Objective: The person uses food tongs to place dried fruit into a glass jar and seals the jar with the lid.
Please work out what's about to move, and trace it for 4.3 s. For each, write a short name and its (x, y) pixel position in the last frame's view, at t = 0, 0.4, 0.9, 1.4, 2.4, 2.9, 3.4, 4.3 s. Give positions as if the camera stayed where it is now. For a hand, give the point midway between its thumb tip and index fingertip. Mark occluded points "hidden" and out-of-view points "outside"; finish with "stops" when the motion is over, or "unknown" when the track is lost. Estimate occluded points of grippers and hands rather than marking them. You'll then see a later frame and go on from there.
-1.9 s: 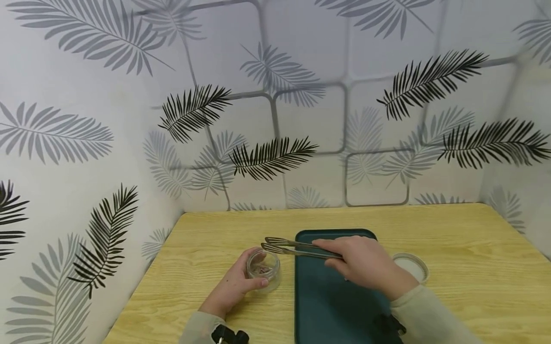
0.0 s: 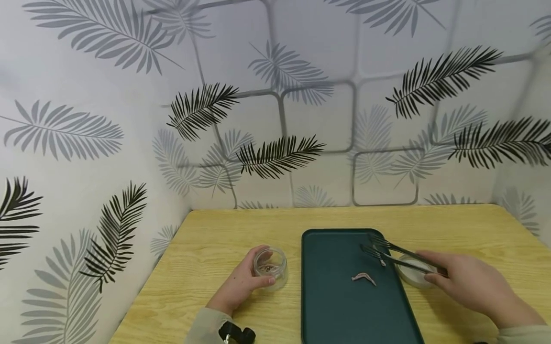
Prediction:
metal food tongs: (408, 259) (405, 264) (406, 262) (409, 267) (378, 258) (330, 252) (308, 254) (359, 253)
small dried fruit piece: (380, 257) (374, 255) (374, 254) (376, 256) (343, 249) (295, 247) (274, 250) hidden
right hand: (409, 258) (406, 261) (408, 262) (412, 267) (383, 259) (339, 252) (320, 252) (364, 252)

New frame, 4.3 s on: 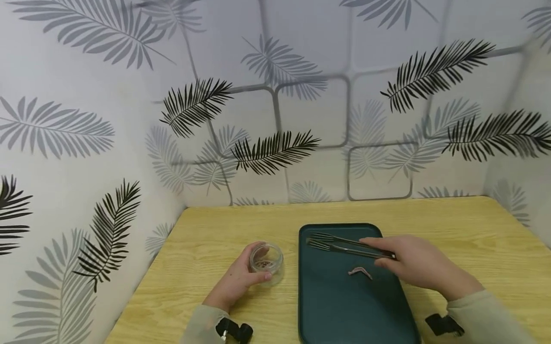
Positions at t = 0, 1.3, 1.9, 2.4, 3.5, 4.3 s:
metal food tongs: (355, 247) (399, 273) (391, 268) (357, 251) (306, 244) (368, 234)
curved dried fruit strip: (360, 270) (359, 269) (350, 263) (319, 248) hidden hidden
right hand: (359, 246) (403, 270) (394, 267) (364, 251) (315, 242) (371, 235)

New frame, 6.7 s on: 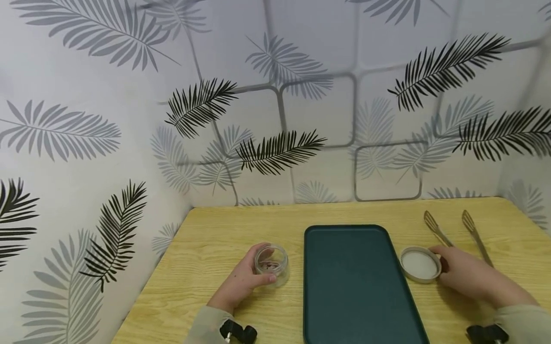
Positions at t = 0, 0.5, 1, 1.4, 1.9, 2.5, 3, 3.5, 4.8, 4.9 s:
round white jar lid: (420, 264) (420, 261) (416, 254) (408, 254) (405, 256) (405, 260) (375, 263) (310, 262) (280, 266) (280, 266)
right hand: (421, 256) (419, 250) (411, 244) (399, 242) (394, 245) (390, 247) (360, 251) (301, 254) (277, 255) (276, 255)

